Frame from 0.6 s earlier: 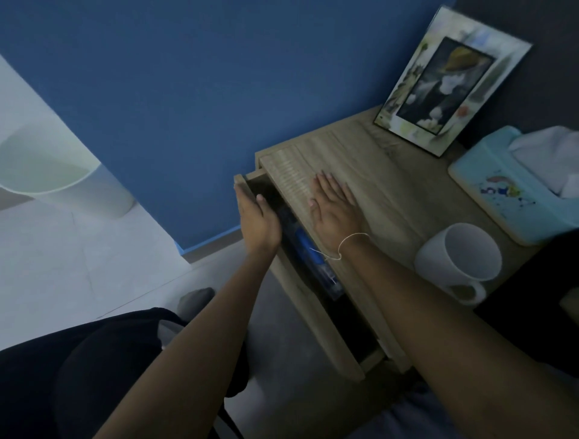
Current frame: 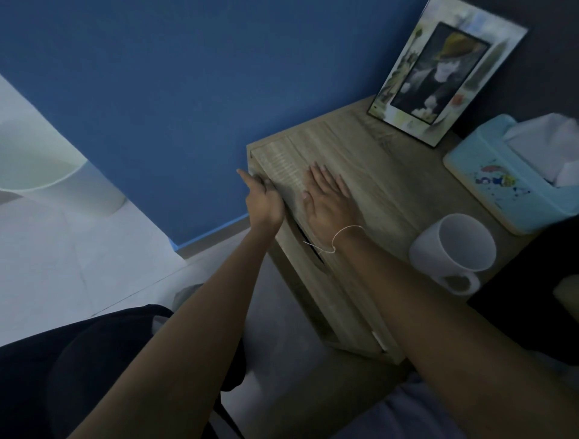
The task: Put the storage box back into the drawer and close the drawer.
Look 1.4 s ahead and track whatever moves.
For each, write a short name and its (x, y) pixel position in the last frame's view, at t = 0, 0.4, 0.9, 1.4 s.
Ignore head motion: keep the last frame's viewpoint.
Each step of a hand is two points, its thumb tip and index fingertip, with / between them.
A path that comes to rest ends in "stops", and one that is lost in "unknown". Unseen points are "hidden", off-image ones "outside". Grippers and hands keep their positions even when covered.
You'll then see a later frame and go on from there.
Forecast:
left hand: (266, 180)/(237, 170) (277, 178)/(248, 166) (283, 177)/(273, 156) (285, 180)/(274, 157)

